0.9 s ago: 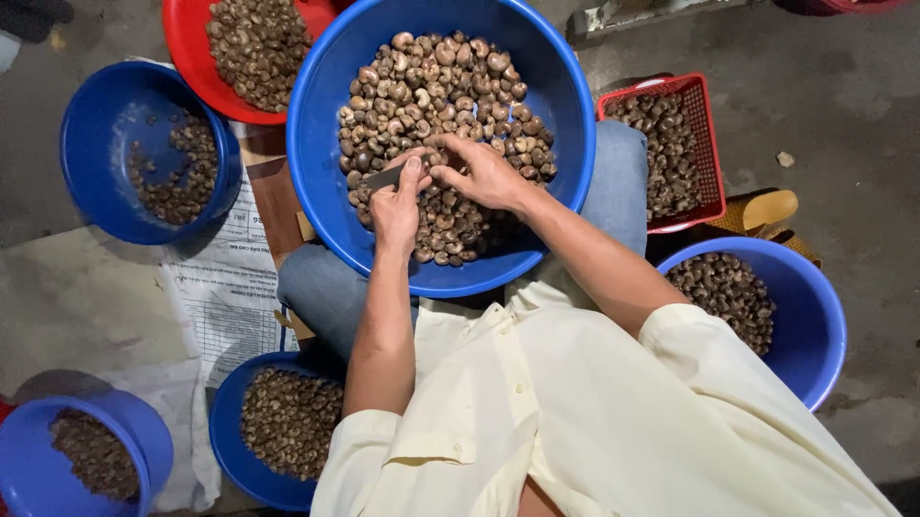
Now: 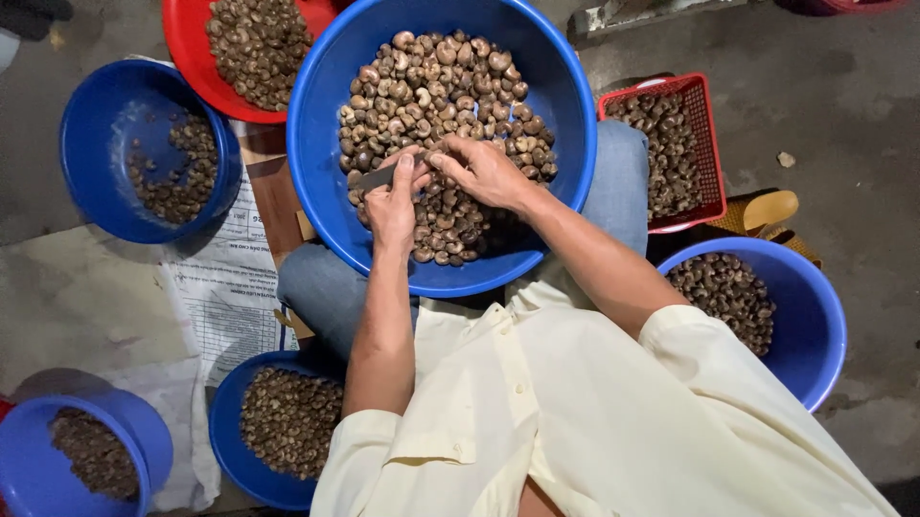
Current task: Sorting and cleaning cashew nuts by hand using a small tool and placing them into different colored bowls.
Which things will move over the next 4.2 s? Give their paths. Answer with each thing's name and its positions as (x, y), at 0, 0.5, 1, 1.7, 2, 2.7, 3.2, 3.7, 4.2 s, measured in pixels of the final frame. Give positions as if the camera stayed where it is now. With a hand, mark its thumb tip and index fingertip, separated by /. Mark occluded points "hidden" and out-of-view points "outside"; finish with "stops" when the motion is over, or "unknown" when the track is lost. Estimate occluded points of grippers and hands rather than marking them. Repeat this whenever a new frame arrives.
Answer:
brown cashew nut: (430, 155) (516, 111) hidden hidden hidden hidden hidden hidden hidden
brown cashew nut: hidden hidden hidden hidden hidden (465, 141) (436, 149) stops
right hand: (435, 158)/(437, 159) (525, 115)/(519, 101) (720, 242)/(717, 246) (509, 98)/(501, 74) (490, 126)/(485, 103) (464, 151)/(464, 133) (444, 160)/(433, 134) (442, 162)/(431, 139) (438, 167)/(427, 142)

